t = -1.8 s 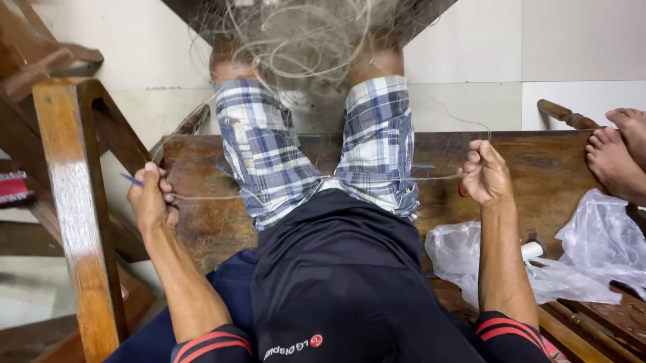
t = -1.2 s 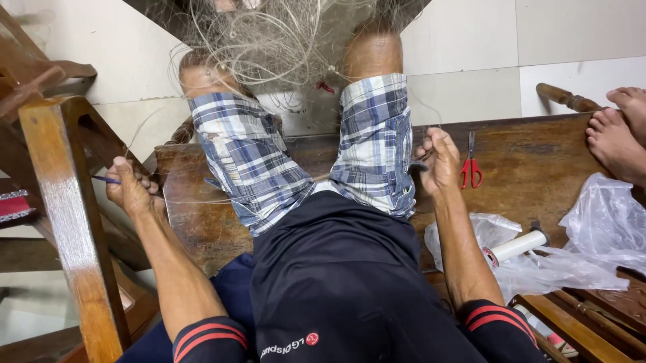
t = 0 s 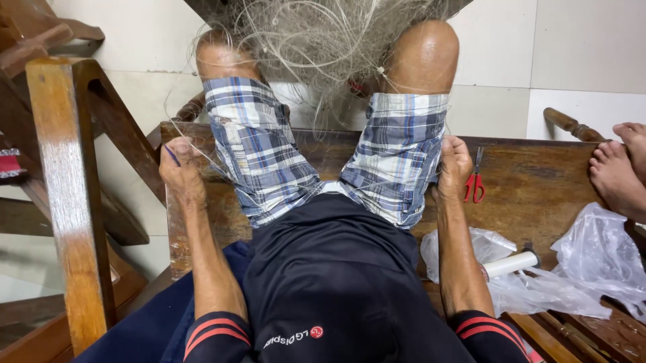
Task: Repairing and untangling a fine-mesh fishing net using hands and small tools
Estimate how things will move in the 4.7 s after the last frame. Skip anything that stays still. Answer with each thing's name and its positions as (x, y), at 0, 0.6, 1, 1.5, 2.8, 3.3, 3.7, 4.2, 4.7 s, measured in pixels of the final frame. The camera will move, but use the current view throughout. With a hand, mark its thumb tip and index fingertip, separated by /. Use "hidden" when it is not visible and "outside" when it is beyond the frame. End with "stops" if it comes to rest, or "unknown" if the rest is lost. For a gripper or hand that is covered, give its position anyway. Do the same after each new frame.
red-handled scissors: (475, 179) (475, 179) (475, 179) (475, 179) (477, 188) (479, 185) (550, 154) (475, 181) (448, 184)
thin purple netting tool: (173, 155) (167, 155) (163, 154) (145, 238) hidden hidden hidden hidden hidden
left hand: (182, 137)/(187, 137) (179, 133)/(202, 134) (183, 143)/(185, 139) (115, 241)/(152, 213) unknown
right hand: (447, 137)/(445, 138) (441, 132)/(440, 130) (459, 142)/(455, 125) (532, 149)/(540, 131) (460, 196)/(478, 195) (464, 190)/(471, 177) (540, 165)/(538, 140) (476, 203)/(461, 167) (460, 211)/(462, 174)

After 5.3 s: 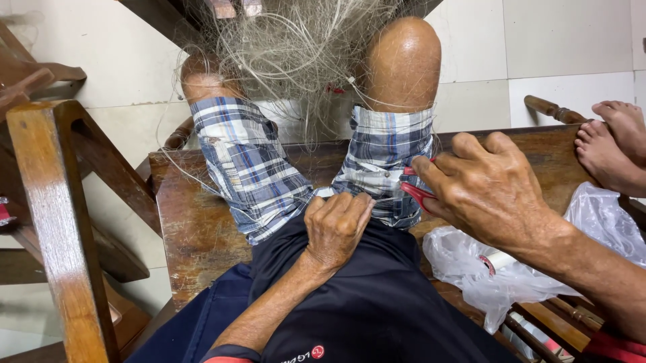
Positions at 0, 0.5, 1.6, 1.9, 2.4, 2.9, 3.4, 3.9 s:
pale fishing net line: (319, 192) (319, 194) (322, 190) (322, 190) (322, 190) (322, 190) (333, 181) (334, 183)
left hand: (371, 195)/(364, 204) (374, 197)/(366, 206) (372, 213)/(375, 203) (365, 210)/(367, 204) (365, 208)/(366, 192) (353, 206)/(352, 196) (340, 183)/(329, 177) (334, 186)/(329, 191)
right hand: (410, 190)/(425, 165) (413, 193)/(429, 180) (425, 202)/(431, 177) (418, 206)/(443, 192) (421, 203)/(433, 179) (423, 195)/(428, 170) stops

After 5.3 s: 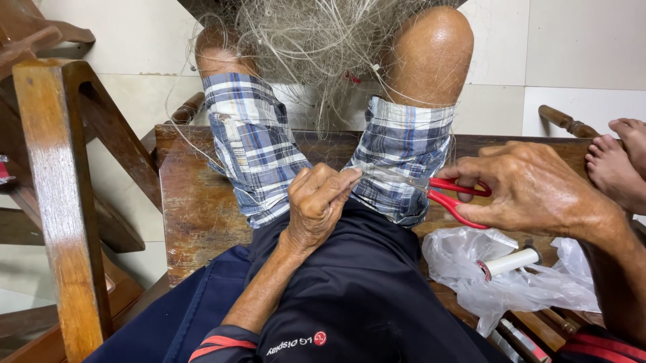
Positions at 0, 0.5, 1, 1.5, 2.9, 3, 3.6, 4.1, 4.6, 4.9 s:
red-handled scissors: (427, 188) (425, 180) (422, 181) (425, 180) (434, 170) (429, 181) (415, 186) (410, 187) (413, 188) (443, 176)
left hand: (355, 177)/(357, 170) (341, 171)/(345, 166) (346, 170)/(349, 166) (355, 172)/(358, 169) (353, 172)/(356, 171) (353, 172)/(356, 173) (353, 170)/(353, 163) (352, 170)/(352, 163) (353, 170)/(352, 167) (353, 173)/(354, 172)
right hand: (457, 209)/(439, 178) (455, 201)/(435, 171) (451, 200)/(432, 170) (452, 200)/(433, 168) (446, 196)/(446, 156) (447, 198)/(446, 160) (416, 191)/(441, 171) (422, 193)/(432, 173) (424, 197)/(435, 175) (453, 184)/(459, 166)

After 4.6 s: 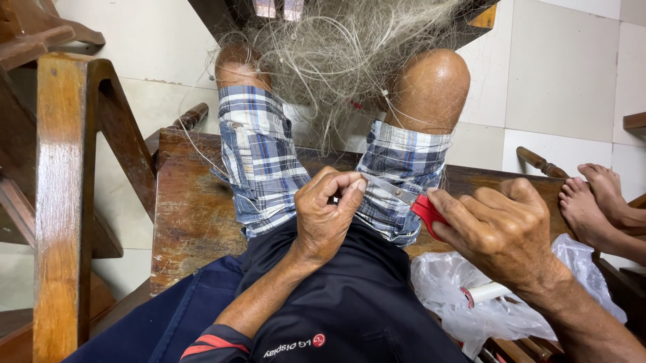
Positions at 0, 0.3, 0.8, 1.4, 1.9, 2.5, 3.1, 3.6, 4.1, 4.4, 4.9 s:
red-handled scissors: (416, 202) (442, 192) (425, 198) (401, 192) (409, 197) (396, 193) (399, 198) (392, 196) (390, 196) stops
pale fishing net line: (363, 179) (363, 180) (351, 192) (341, 191) stops
left hand: (362, 181)/(361, 178) (362, 184)/(362, 183) (372, 206)/(372, 204) (368, 204)/(368, 204) (371, 206)/(369, 210) (375, 207)/(373, 212) stops
right hand: (425, 210)/(436, 191) (451, 201)/(458, 184) (439, 215)/(440, 191) (410, 209)/(425, 187) (421, 217)/(440, 197) (407, 217)/(428, 191) (416, 214)/(438, 205) (415, 200)/(428, 202) (410, 195)/(422, 201) (409, 189)/(421, 206) (406, 187)/(418, 208)

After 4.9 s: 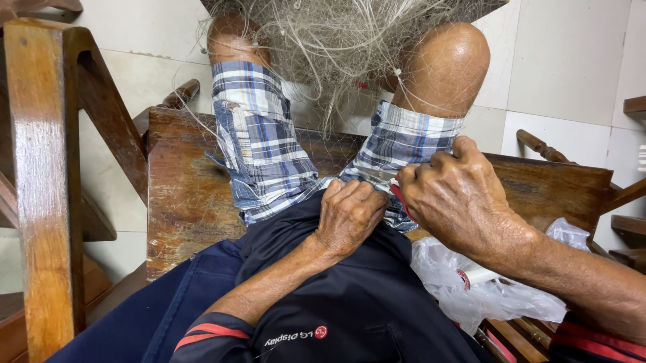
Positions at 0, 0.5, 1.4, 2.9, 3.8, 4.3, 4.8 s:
red-handled scissors: (395, 184) (394, 184) (396, 187) (407, 183) (428, 182) (415, 176) (403, 190)
right hand: (415, 174)/(428, 196) (419, 175)/(424, 194) (414, 195)/(437, 187) (415, 186)/(446, 186) (436, 195)/(470, 188) (417, 184)/(453, 184) (412, 204)/(435, 189)

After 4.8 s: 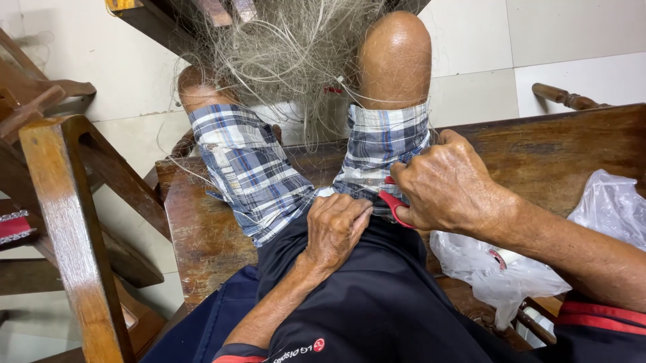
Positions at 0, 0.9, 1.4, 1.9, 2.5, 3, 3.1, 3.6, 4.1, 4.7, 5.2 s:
red-handled scissors: (384, 189) (375, 187) (372, 192) (377, 191) (374, 186) (371, 186) (372, 190) (376, 191) (377, 182) (510, 149) (494, 176)
pale fishing net line: (329, 189) (331, 188) (329, 189) (333, 189) (331, 186) (326, 182) (331, 173) (324, 158) (320, 163) (317, 156) (278, 185)
left hand: (370, 206)/(367, 204) (371, 208)/(367, 208) (371, 209)/(366, 210) (370, 208)/(367, 207) (367, 209)/(366, 199) (325, 165)/(314, 158) (337, 160)/(320, 154) (324, 155)/(322, 167) (320, 161)/(319, 171) (317, 154)/(318, 156) (274, 183)/(274, 177)
right hand: (395, 200)/(415, 181) (388, 203)/(407, 181) (384, 208)/(408, 185) (389, 208)/(412, 183) (390, 203)/(411, 181) (385, 205)/(406, 182) (385, 206)/(406, 183) (387, 209)/(410, 185) (386, 200)/(414, 179) (503, 174)/(507, 136) (488, 181)/(503, 181)

